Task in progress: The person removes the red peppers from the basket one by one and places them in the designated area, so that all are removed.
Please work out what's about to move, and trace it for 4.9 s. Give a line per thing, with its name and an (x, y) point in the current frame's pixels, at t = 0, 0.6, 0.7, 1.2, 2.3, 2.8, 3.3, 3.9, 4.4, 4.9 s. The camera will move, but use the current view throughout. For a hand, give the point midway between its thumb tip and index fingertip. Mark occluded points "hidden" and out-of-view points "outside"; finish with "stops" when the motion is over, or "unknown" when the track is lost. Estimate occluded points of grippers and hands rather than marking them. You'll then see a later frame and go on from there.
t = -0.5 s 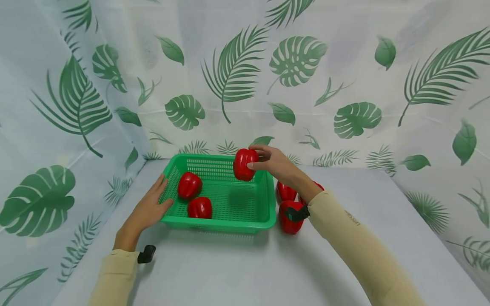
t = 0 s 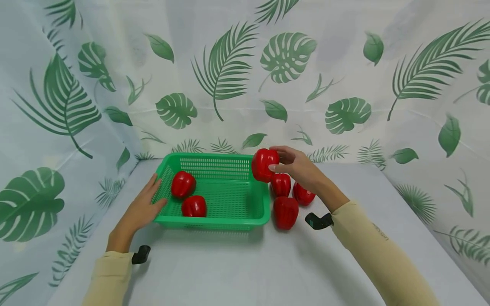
red bell pepper: (264, 165) (298, 178) (306, 181) (314, 200) (310, 213) stops
right hand: (278, 160) (310, 173) (317, 176) (324, 197) (319, 210) (318, 208) (319, 196) (303, 182) (289, 173) (272, 163)

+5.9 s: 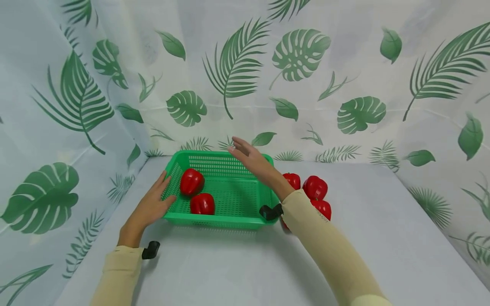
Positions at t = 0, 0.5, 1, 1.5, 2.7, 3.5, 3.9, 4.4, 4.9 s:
red bell pepper: (191, 182) (191, 182) (191, 182) (191, 182) (190, 182) (200, 169) (211, 161) (226, 157) (252, 155)
right hand: (239, 144) (220, 144) (211, 154) (203, 165) (202, 175) (214, 161) (224, 154) (240, 150) (266, 147)

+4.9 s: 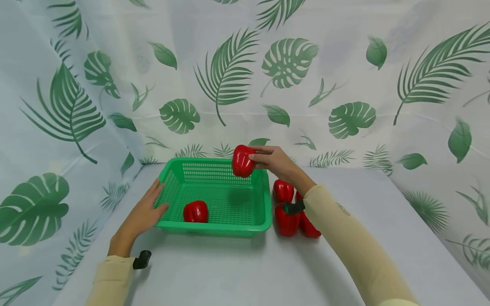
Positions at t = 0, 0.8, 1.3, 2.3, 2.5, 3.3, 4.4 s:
red bell pepper: (243, 162) (286, 165) (306, 170) (340, 185) (342, 188) (335, 200) (335, 201)
right hand: (258, 154) (301, 157) (325, 164) (358, 177) (360, 180) (350, 191) (347, 192)

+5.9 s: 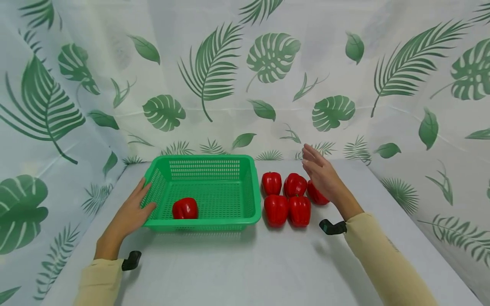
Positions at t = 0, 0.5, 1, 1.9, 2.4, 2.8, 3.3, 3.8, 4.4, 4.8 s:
right hand: (311, 152) (283, 143) (253, 143) (211, 159) (195, 173) (190, 185) (194, 196) (195, 203) (198, 203) (201, 201)

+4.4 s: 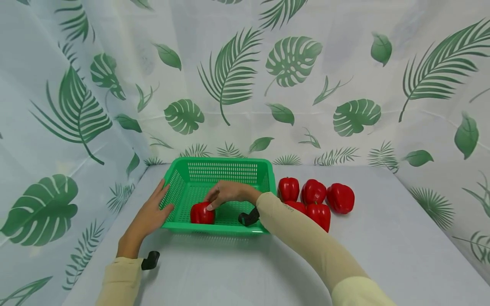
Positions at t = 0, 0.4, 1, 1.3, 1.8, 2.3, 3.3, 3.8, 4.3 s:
red bell pepper: (202, 213) (206, 212) (218, 205) (226, 199) (247, 190) (275, 186) (331, 203) (348, 218) (346, 229)
right hand: (215, 207) (217, 204) (231, 196) (239, 189) (262, 182) (290, 178) (350, 195) (366, 210) (361, 221)

